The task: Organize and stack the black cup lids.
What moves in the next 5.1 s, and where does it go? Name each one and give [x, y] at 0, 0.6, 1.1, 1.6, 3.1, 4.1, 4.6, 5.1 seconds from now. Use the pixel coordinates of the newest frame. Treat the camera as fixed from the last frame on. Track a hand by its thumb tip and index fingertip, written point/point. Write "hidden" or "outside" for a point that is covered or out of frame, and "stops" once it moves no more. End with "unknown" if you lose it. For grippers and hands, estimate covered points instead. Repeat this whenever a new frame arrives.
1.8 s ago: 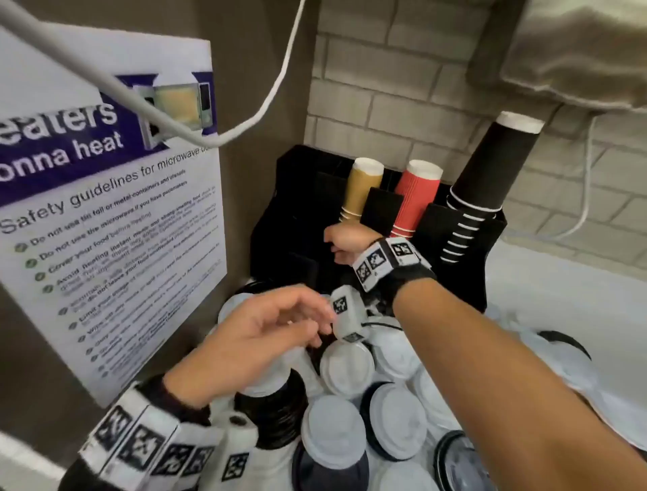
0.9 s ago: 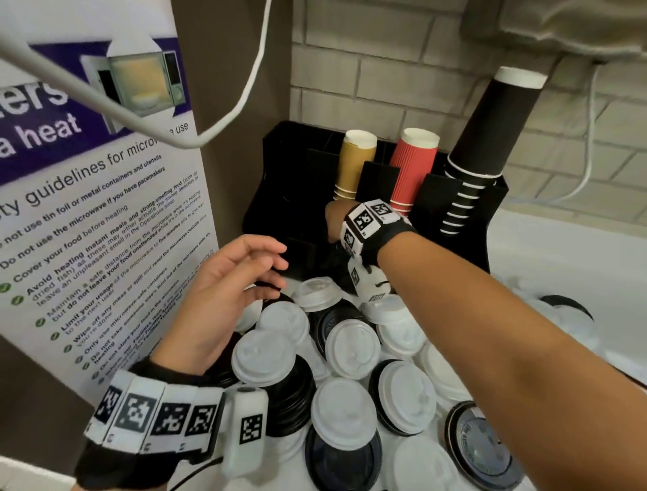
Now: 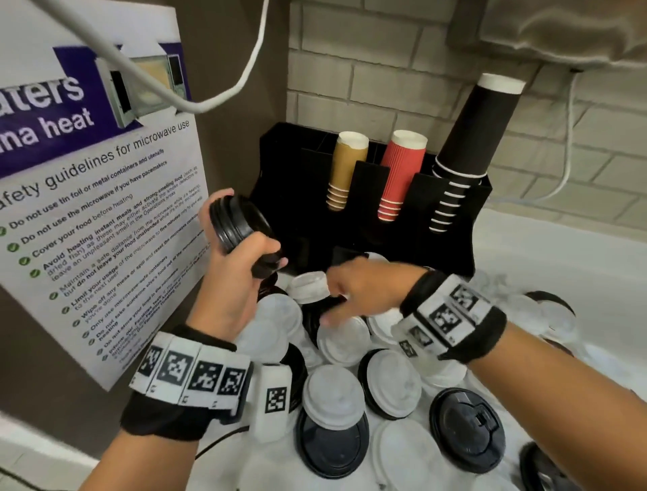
stack of black cup lids: [243, 233] [265, 258] [265, 279] [277, 277] [224, 265] [272, 266] [223, 250] [209, 252]
black cup lid: [319, 318] [331, 326] [328, 294] [292, 289] hidden hidden hidden hidden
black cup lid: [291, 368] [291, 368] [291, 368] [291, 368] [270, 383] [286, 271] hidden hidden
left hand: [271, 245]/[248, 200] [281, 234]/[274, 214] [282, 250]/[281, 233] [276, 235]/[286, 226] [240, 248]/[232, 223] [271, 230]/[276, 211] [241, 230]/[231, 213] [224, 234]/[214, 205]
right hand: [321, 321]/[334, 293] [330, 336]/[332, 281] [330, 302]/[316, 256] [296, 298]/[280, 233] [262, 405]/[253, 342] [285, 275]/[280, 223] [259, 287]/[250, 275] [214, 363]/[205, 332]

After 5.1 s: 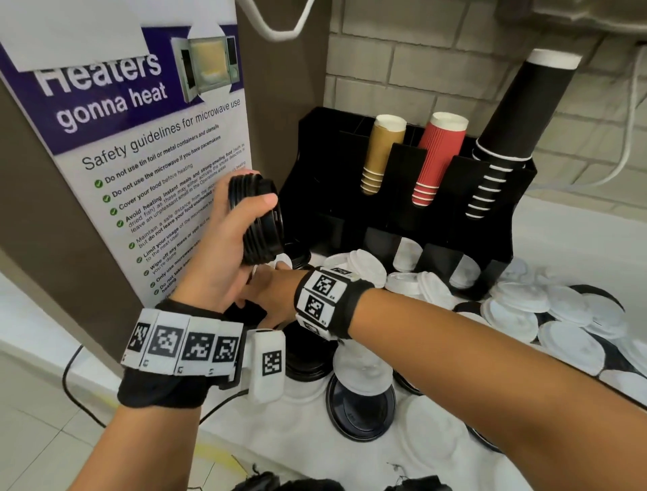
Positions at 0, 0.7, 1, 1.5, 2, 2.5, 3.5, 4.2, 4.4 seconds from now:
stack of black cup lids: [257, 219] [265, 220] [296, 229] [314, 233] [279, 220] [262, 219] [316, 235] [277, 221] [271, 221]
black cup lid: [248, 313] [325, 230] [328, 231] [330, 232] hidden hidden hidden hidden hidden
black cup lid: [307, 354] [307, 354] [307, 354] [307, 354] [307, 354] [301, 311] [341, 231] hidden hidden
white cup lid: [318, 290] [318, 290] [318, 290] [318, 290] [318, 290] [318, 290] [318, 290] [311, 278] [311, 285]
left hand: [272, 200]/[262, 177] [277, 200]/[271, 181] [306, 201]/[301, 188] [319, 205]/[320, 189] [299, 207]/[283, 184] [280, 202]/[264, 183] [327, 213]/[319, 192] [293, 208]/[276, 186] [285, 205]/[268, 183]
right hand: [253, 329]/[244, 302] [322, 215]/[319, 230] [326, 240]/[328, 202] [328, 240]/[327, 192] [307, 331]/[292, 302] [304, 330]/[280, 279] [334, 240]/[328, 197] [306, 302]/[310, 260] [316, 310]/[303, 263]

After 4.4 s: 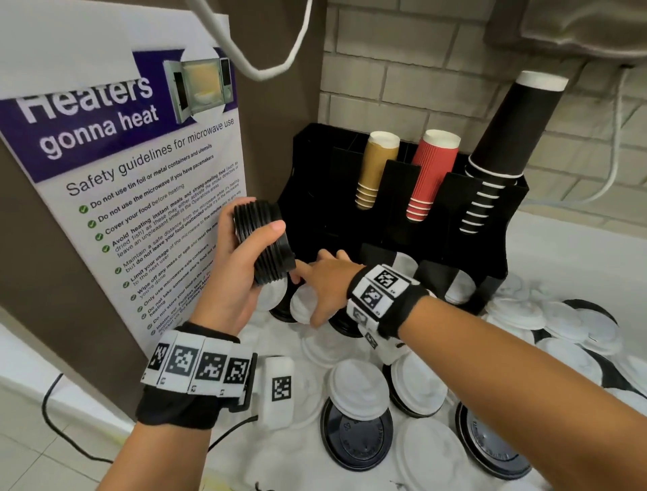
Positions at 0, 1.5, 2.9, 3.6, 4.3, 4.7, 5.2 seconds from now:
stack of black cup lids: [264, 241] [270, 234] [307, 245] [265, 231] [271, 236] [303, 251] [336, 257]
white cup lid: [305, 304] [358, 329] stops
black cup lid: [286, 304] [298, 274] [326, 243] hidden hidden hidden hidden
black cup lid: hidden [302, 304] [302, 304] [299, 302] [314, 252] [342, 250] [363, 258]
left hand: [278, 225]/[261, 202] [286, 220]/[270, 196] [325, 235]/[306, 201] [288, 228]/[261, 192] [289, 227]/[270, 198] [324, 241]/[303, 212] [354, 255]/[336, 216]
right hand: [311, 329]/[297, 280] [298, 289]/[296, 245] [326, 252]/[319, 206] [295, 283]/[293, 276] [291, 253]/[303, 227] [346, 244]/[334, 225] [360, 259]/[349, 222]

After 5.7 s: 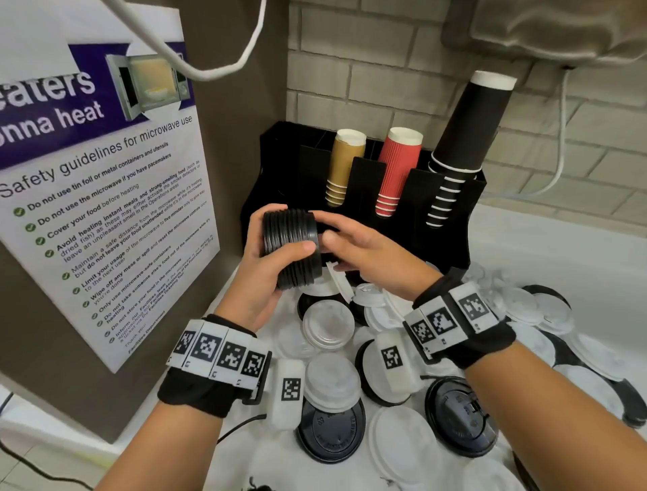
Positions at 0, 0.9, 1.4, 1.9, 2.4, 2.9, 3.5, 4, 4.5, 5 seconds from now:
stack of black cup lids: [292, 248] [241, 237] [241, 241] [290, 248] [307, 253] [306, 253] [251, 237] [255, 238] [283, 245] [322, 260]
black cup lid: [315, 305] [321, 312] [301, 288] [333, 253] [333, 252] hidden hidden hidden hidden hidden
white cup lid: [332, 382] [332, 382] [332, 382] [332, 382] [332, 382] [332, 382] [319, 365] [293, 335] [293, 335] hidden
black cup lid: [331, 428] [331, 428] [331, 428] [331, 428] [331, 428] [331, 428] [331, 428] [330, 433] [341, 307] [353, 262]
left hand: [312, 248]/[294, 210] [258, 230]/[238, 202] [258, 234]/[245, 207] [308, 243]/[289, 212] [320, 250]/[304, 216] [328, 260]/[307, 215] [271, 236]/[243, 204] [278, 239]/[251, 206] [304, 248]/[280, 211] [342, 268]/[322, 224]
right hand: [322, 238]/[307, 215] [324, 326]/[283, 287] [312, 319]/[281, 265] [323, 262]/[324, 220] [329, 250]/[321, 212] [325, 258]/[326, 224] [328, 399]/[295, 336] [366, 460]/[288, 422] [339, 325]/[334, 281] [355, 259]/[350, 235]

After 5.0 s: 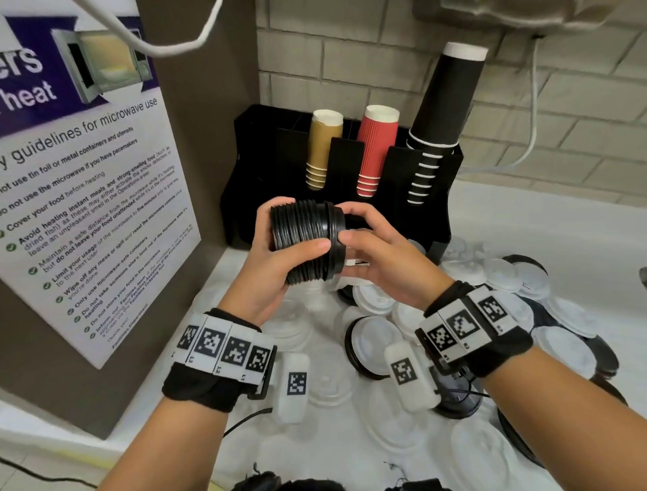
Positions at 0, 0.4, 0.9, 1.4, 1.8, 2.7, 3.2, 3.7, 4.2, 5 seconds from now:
stack of black cup lids: [303, 241] [312, 245] [317, 249] [275, 232] [273, 232] [329, 246] [343, 248] [351, 242] [320, 244] [286, 234]
white cup lid: [376, 345] [376, 345] [376, 345] [374, 348] [317, 307] hidden hidden hidden hidden hidden
black cup lid: [353, 351] [353, 351] [353, 351] [353, 351] [353, 351] [379, 246] [374, 243] hidden hidden hidden
left hand: [324, 247]/[302, 205] [333, 255]/[311, 209] [341, 266]/[316, 215] [296, 237]/[264, 203] [299, 238]/[265, 201] [359, 260]/[329, 213] [364, 267]/[338, 217] [358, 238]/[327, 198] [326, 237]/[310, 222] [283, 224]/[281, 216]
right hand: [336, 238]/[330, 215] [340, 243]/[328, 212] [344, 244]/[332, 207] [388, 371]/[352, 323] [343, 335]/[330, 286] [375, 249]/[375, 211] [371, 248]/[362, 205] [371, 242]/[379, 221] [347, 245]/[321, 218] [358, 297]/[354, 263]

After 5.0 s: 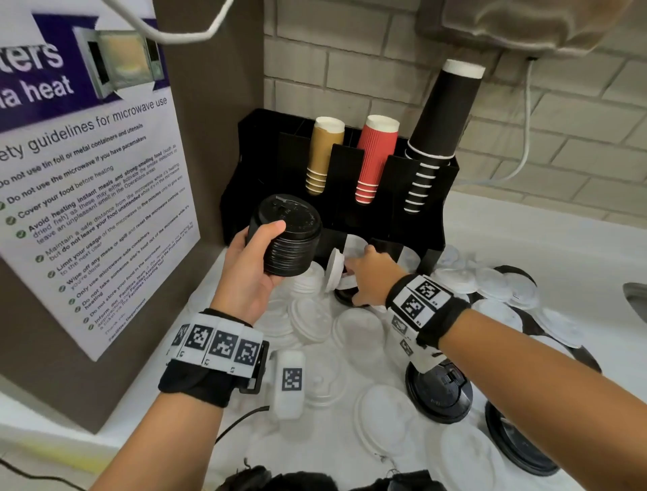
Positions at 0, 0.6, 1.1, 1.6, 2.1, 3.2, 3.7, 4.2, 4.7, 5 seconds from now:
stack of black cup lids: [286, 235] [268, 232] [242, 223] [265, 225] [335, 254] [371, 265] [381, 277] [365, 269] [375, 274] [372, 262]
black cup lid: [347, 295] [347, 295] [347, 295] [321, 305] [378, 247] [384, 244] [396, 259] hidden hidden hidden
black cup lid with flip tab: [439, 390] [439, 390] [439, 390] [439, 390] [439, 390] [439, 390] [439, 390] [439, 393] [439, 342] [445, 275]
white cup lid: [335, 270] [323, 267] [293, 241] [303, 268] hidden hidden hidden hidden hidden hidden
left hand: [285, 225]/[281, 218] [264, 220]/[262, 215] [237, 210]/[237, 204] [253, 214]/[246, 196] [333, 243]/[318, 213] [361, 258]/[360, 227] [379, 263]/[376, 232] [362, 253]/[359, 226] [368, 258]/[365, 227] [363, 259]/[362, 223]
right hand: [353, 300]/[350, 268] [360, 261]/[341, 241] [286, 258]/[277, 225] [325, 309]/[315, 289] [383, 198]/[367, 199] [389, 267]/[373, 230] [389, 297]/[380, 246] [463, 423]/[405, 370] [438, 364]/[415, 314] [435, 277]/[440, 242]

